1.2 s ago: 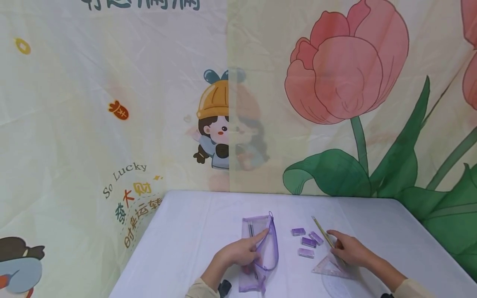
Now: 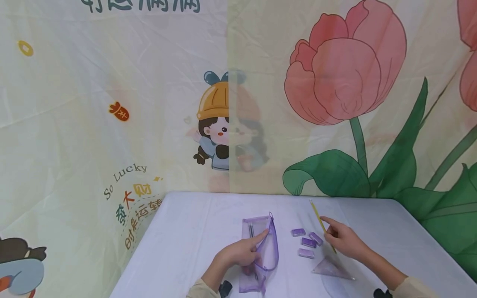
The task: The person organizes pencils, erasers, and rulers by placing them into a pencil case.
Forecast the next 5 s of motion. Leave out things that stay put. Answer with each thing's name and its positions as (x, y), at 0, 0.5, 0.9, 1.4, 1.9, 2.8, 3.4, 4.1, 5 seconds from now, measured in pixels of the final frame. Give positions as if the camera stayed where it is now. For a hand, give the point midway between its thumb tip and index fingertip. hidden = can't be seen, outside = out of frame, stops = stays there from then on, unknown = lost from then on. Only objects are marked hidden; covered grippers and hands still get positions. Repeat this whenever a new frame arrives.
yellow pencil: (323, 226) (309, 229) (296, 236) (284, 244) (276, 244) (263, 249) hidden hidden hidden
right hand: (322, 227) (309, 233) (299, 244) (288, 253) (275, 248) (261, 249) (261, 259) (261, 258) (269, 259)

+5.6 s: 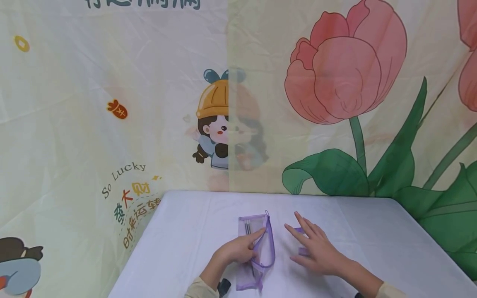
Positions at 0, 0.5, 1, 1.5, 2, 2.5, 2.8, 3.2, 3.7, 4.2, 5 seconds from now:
purple eraser: (315, 236) (315, 236) (315, 236) (315, 236) (315, 236) (315, 236) (315, 235) (315, 235) (314, 235) (315, 231) (299, 228)
right hand: (286, 243) (300, 234) (309, 230) (314, 230) (316, 232) (313, 237) (313, 238) (313, 238) (314, 238) (315, 235) (297, 231)

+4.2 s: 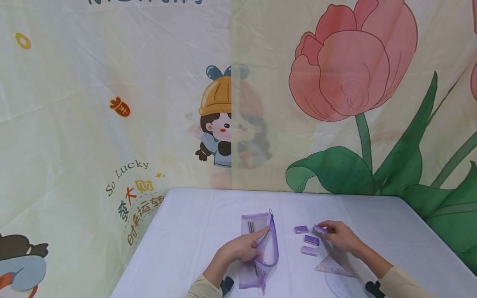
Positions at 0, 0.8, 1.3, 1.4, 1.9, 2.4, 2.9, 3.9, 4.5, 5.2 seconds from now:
purple eraser: (320, 229) (303, 227) (291, 230) (289, 231) (278, 238) (273, 245) (270, 251) (268, 258) (264, 263) (264, 263)
right hand: (319, 233) (301, 229) (291, 233) (288, 234) (277, 243) (273, 248) (270, 256) (268, 263) (269, 255) (283, 250)

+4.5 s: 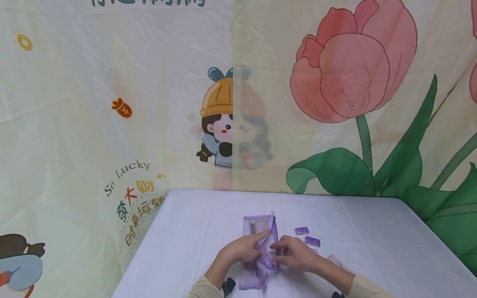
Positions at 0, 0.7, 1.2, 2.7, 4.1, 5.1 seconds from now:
right hand: (270, 256) (284, 251) (301, 241) (321, 233) (312, 247) (315, 248)

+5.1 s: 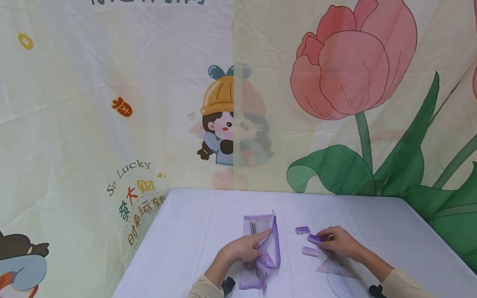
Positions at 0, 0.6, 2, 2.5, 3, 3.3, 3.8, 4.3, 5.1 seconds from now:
purple eraser: (315, 239) (314, 235) (282, 230) (278, 240) (275, 242) (273, 244) stops
right hand: (316, 244) (314, 239) (284, 235) (279, 244) (276, 246) (274, 249) (274, 249) (274, 250) (291, 232)

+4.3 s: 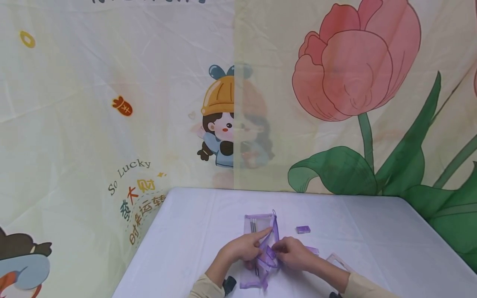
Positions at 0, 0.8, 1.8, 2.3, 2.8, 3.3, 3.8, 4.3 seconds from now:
right hand: (273, 255) (290, 237) (311, 227) (312, 227) (307, 227) (303, 232) (302, 236) (302, 237)

